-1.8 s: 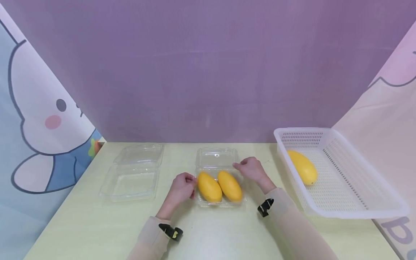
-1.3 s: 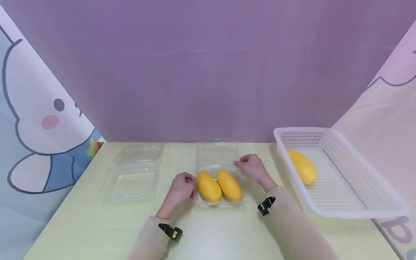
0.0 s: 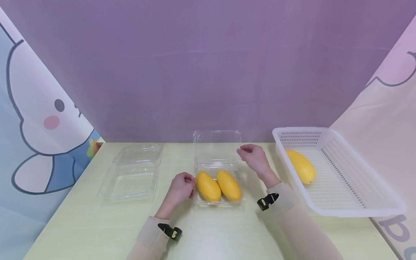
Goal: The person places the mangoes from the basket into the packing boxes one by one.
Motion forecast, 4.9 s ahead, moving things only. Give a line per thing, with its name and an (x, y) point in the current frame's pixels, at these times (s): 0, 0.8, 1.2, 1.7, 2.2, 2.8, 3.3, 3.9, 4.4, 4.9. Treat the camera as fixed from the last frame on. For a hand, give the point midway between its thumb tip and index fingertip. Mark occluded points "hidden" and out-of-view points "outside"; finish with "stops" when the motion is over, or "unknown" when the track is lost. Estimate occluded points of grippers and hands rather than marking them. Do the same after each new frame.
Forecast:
clear clamshell box with two small mangoes: (218, 173) (218, 174) (219, 175) (218, 178) (219, 181) (219, 184) stops
right hand: (238, 148) (241, 141) (243, 142) (243, 153) (244, 164) (241, 173) (240, 176) (240, 179) (240, 180) (242, 184)

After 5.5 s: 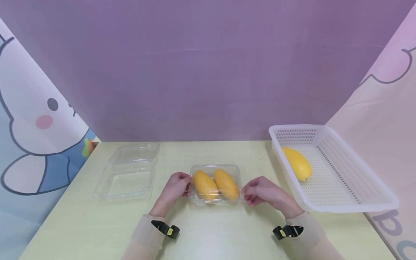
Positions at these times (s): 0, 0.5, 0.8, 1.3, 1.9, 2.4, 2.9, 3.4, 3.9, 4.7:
clear clamshell box with two small mangoes: (215, 184) (215, 184) (216, 184) (215, 184) (215, 183) (215, 182) (215, 181) (216, 180) (221, 179) (226, 176)
left hand: (189, 178) (189, 178) (189, 179) (189, 178) (189, 177) (188, 180) (188, 191) (192, 189) (196, 188) (203, 185)
right hand: (242, 194) (240, 202) (239, 202) (238, 201) (239, 199) (239, 199) (239, 198) (241, 198) (246, 188) (217, 179)

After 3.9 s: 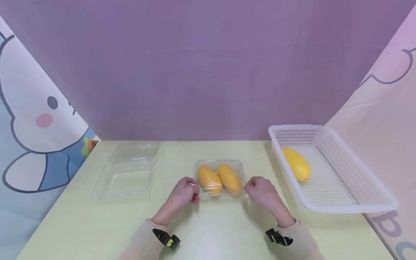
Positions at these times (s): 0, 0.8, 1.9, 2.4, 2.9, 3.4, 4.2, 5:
clear clamshell box with two small mangoes: (220, 179) (225, 176) (232, 170) (237, 167) (239, 165) (242, 162) stops
clear plastic clamshell box: (128, 170) (128, 170) (128, 170) (128, 170) (128, 170) (128, 170) (131, 172) (142, 173)
left hand: (195, 187) (202, 184) (181, 177) (151, 168) (118, 167) (101, 170) (99, 177) (112, 181)
right hand: (244, 188) (215, 179) (224, 174) (228, 170) (232, 167) (235, 163) (236, 161) (247, 152)

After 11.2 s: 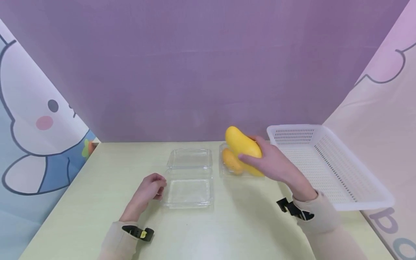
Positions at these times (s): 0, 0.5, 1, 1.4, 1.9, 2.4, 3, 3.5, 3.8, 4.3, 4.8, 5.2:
large yellow mango: (245, 151) (229, 158) (216, 163) (202, 171) (189, 174) (185, 181) (187, 186) (187, 187) stops
right hand: (240, 147) (225, 153) (213, 161) (200, 169) (187, 173) (181, 180) (182, 183) (184, 183) (192, 173) (202, 166) (201, 167) (203, 161)

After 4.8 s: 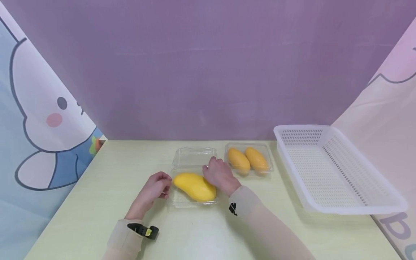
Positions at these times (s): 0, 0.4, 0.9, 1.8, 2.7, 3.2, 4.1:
right hand: (207, 166) (209, 161) (214, 150) (216, 144) (218, 159) (218, 171) (217, 179)

